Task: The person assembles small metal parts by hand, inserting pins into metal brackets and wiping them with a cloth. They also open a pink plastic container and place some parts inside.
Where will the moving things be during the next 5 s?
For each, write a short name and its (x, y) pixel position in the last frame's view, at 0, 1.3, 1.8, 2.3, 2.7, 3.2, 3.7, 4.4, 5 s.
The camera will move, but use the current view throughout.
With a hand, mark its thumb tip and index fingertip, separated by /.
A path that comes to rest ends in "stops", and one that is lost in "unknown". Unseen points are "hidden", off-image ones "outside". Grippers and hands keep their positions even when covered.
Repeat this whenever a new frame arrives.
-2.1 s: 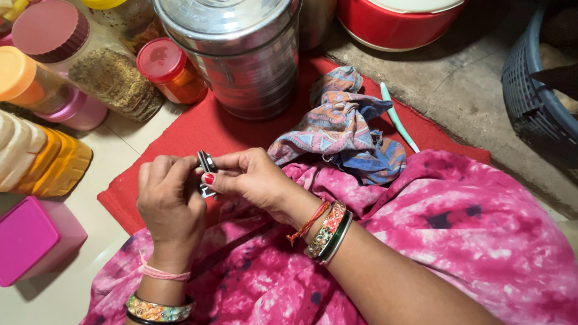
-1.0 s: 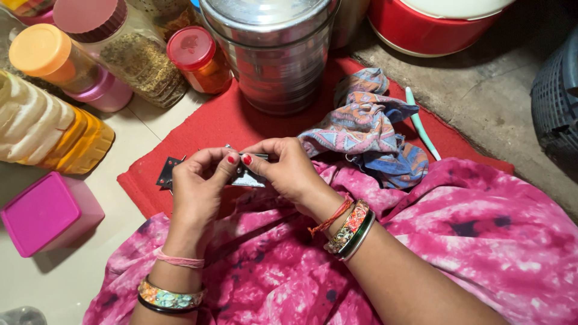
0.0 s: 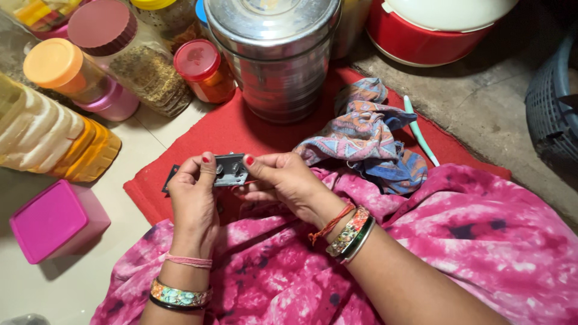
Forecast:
dark metal hinge bracket: (229, 170) (240, 162) (243, 156) (256, 157) (252, 155) (248, 167) (246, 171) (243, 172) (184, 159)
left hand: (206, 155)/(218, 162) (208, 148)/(199, 149) (238, 172)/(237, 162) (244, 167)/(241, 160) (236, 173)/(237, 161) (235, 166)/(229, 159) (231, 178)/(233, 168) (232, 175)/(232, 171) (185, 167)/(187, 165)
right hand: (252, 159)/(243, 172) (258, 151)/(252, 153) (253, 155)/(250, 161) (252, 165)/(243, 162) (250, 166)/(240, 160) (250, 173)/(237, 163) (247, 176)/(239, 169) (244, 175)/(238, 170) (262, 158)/(255, 150)

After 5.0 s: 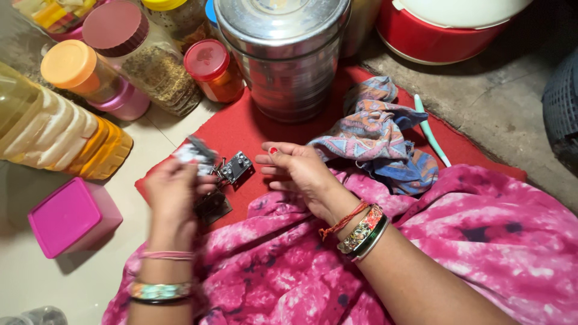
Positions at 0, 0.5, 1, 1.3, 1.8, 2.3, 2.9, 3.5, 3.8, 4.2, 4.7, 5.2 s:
dark metal hinge bracket: (196, 154) (142, 184) (145, 194) stops
translucent pink plastic container: (90, 217) (90, 217) (90, 217) (84, 214) (244, 180) (251, 189) (252, 211) (257, 180) (259, 167) (255, 174) (259, 165) (252, 154)
bright pink square lid: (64, 217) (64, 217) (64, 217) (58, 205) (219, 175) (223, 192) (235, 231) (213, 210) (211, 228) (206, 236) stops
crumpled yellowish plastic packet: hidden hidden hidden hidden hidden hidden hidden (245, 198) (253, 178) (249, 184) (140, 156) (153, 139)
left hand: (195, 163)/(198, 161) (131, 188)/(125, 185) (91, 194)/(39, 200) (104, 201)/(30, 218) (227, 187)/(207, 167) (241, 217)/(220, 159) (214, 191)/(227, 173) (184, 184)/(196, 172) (186, 188)/(194, 183) (265, 194)/(242, 156) (141, 157)/(122, 155) (186, 163)/(182, 160)
right hand: (272, 155)/(265, 147) (272, 159)/(263, 155) (271, 161)/(266, 155) (270, 162)/(262, 157) (243, 163)/(237, 154) (244, 170)/(240, 156) (240, 211)/(235, 160) (262, 150)/(249, 155) (287, 127)/(253, 152) (275, 135)/(251, 148) (283, 130)/(252, 153) (238, 183)/(249, 125)

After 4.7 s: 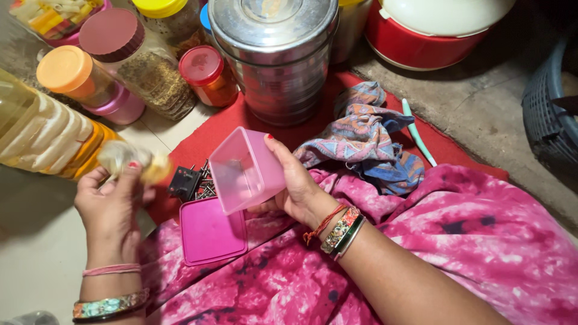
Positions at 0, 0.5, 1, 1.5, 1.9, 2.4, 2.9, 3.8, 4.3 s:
translucent pink plastic container: (247, 170) (239, 161) (263, 133) (281, 110) (252, 143) (246, 172) (248, 168) (246, 165) (251, 158)
crumpled yellowish plastic packet: (134, 162) (143, 149) stops
blue and orange patterned cloth: (362, 140) (362, 140) (362, 140) (383, 137) (261, 204) (314, 193) (324, 193) (328, 185) (307, 195)
left hand: (134, 164)/(116, 161) (178, 169)/(174, 166) (242, 172)/(238, 168) (272, 170)/(274, 164) (142, 202)/(159, 178) (252, 187)/(249, 164) (260, 200)/(260, 192) (261, 191)/(265, 160) (269, 198)/(278, 168)
right hand: (271, 136)/(243, 159) (228, 187)/(239, 132) (281, 103)/(272, 91) (333, 81)/(291, 86) (284, 115)/(259, 129) (260, 148)/(237, 163) (266, 141)/(249, 157) (270, 140)/(248, 152) (272, 134)/(252, 147)

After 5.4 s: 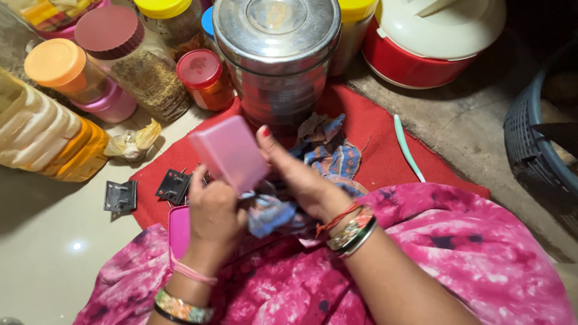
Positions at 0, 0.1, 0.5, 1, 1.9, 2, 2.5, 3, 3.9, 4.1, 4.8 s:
translucent pink plastic container: (229, 154) (237, 155) (246, 151) (236, 142) (247, 145) (250, 145) (250, 159) (243, 176) (240, 173) (235, 179) (225, 169)
blue and orange patterned cloth: (303, 179) (306, 178) (314, 180) (302, 184) (311, 179) (314, 181) (291, 187) (290, 181) (294, 182) (285, 189) (270, 200)
left hand: (248, 196)/(249, 185) (255, 196)/(255, 187) (259, 205)/(267, 179) (263, 181)/(261, 160) (276, 192)/(271, 159) (269, 201)/(269, 164) (239, 173)/(217, 141) (207, 151)/(218, 134) (201, 155)/(202, 139) (197, 151)/(215, 139) (178, 159)/(192, 151)
right hand: (269, 134)/(240, 162) (254, 141)/(231, 156) (263, 141)/(248, 151) (254, 144)/(240, 138) (271, 135)/(250, 143) (273, 131)/(256, 137) (267, 136)/(255, 145) (243, 161)/(244, 150) (235, 172)/(255, 144) (234, 173)/(239, 159) (249, 152)/(256, 136)

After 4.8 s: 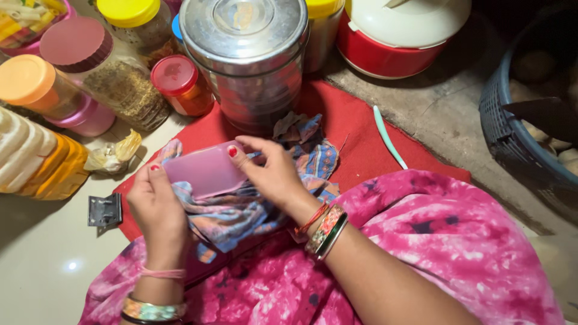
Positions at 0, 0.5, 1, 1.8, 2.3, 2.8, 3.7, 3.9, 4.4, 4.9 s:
translucent pink plastic container: (206, 171) (223, 162) (230, 157) (235, 160) (233, 163) (252, 131) (236, 117) (228, 122) (225, 139) (217, 167)
blue and orange patterned cloth: (253, 199) (267, 191) (289, 172) (289, 171) (287, 172) (275, 184) (323, 158) (331, 146) (324, 149) (324, 149)
left hand: (157, 164)/(172, 156) (173, 157)/(184, 139) (199, 157)/(200, 134) (217, 160)/(219, 137) (196, 156)/(213, 155) (214, 158)/(210, 138) (304, 191)/(303, 172) (322, 202)/(328, 173) (194, 186)/(198, 177) (110, 212)/(104, 202)
right hand: (227, 152)/(235, 137) (218, 184)/(236, 136) (224, 198)/(233, 111) (226, 191)/(224, 112) (213, 192)/(223, 107) (231, 158)/(267, 83) (246, 111)/(255, 87) (241, 116)/(249, 93) (256, 114)/(235, 126) (247, 141)/(230, 156)

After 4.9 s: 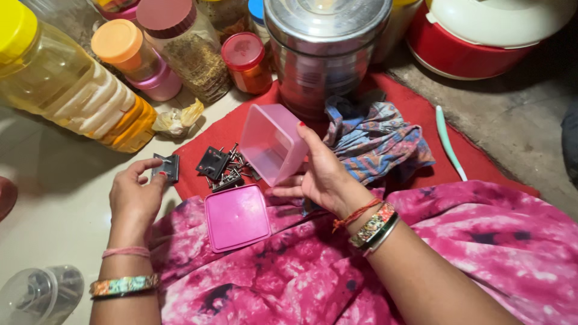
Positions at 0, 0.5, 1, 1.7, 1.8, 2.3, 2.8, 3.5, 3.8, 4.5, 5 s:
dark metal hinge bracket: (165, 168) (157, 165) (257, 143) (255, 146) (255, 150) (258, 154) (177, 147) (142, 174) stops
dark metal hinge bracket: (212, 162) (212, 162) (212, 162) (212, 162) (212, 162) (212, 162) (212, 162) (212, 162) (212, 162) (218, 164) (271, 155)
translucent pink plastic container: (273, 144) (269, 141) (257, 157) (260, 166) (261, 167) (262, 166) (187, 159) (149, 175) stops
left hand: (163, 173)/(158, 163) (147, 173)/(147, 170) (238, 152)/(236, 142) (243, 150)/(233, 152) (242, 152)/(229, 154) (212, 158)/(211, 155) (133, 172)/(138, 164) (106, 205)/(102, 195) (181, 155)/(181, 146) (205, 166)/(203, 160) (253, 159)/(252, 145)
right hand: (302, 123)/(280, 137) (310, 121)/(278, 140) (295, 137)/(255, 161) (288, 145)/(258, 168) (285, 144)/(253, 172) (283, 151)/(255, 181) (277, 156)/(264, 169) (279, 173)/(269, 167) (280, 169)/(272, 162) (276, 174)/(269, 168) (268, 164)/(260, 158)

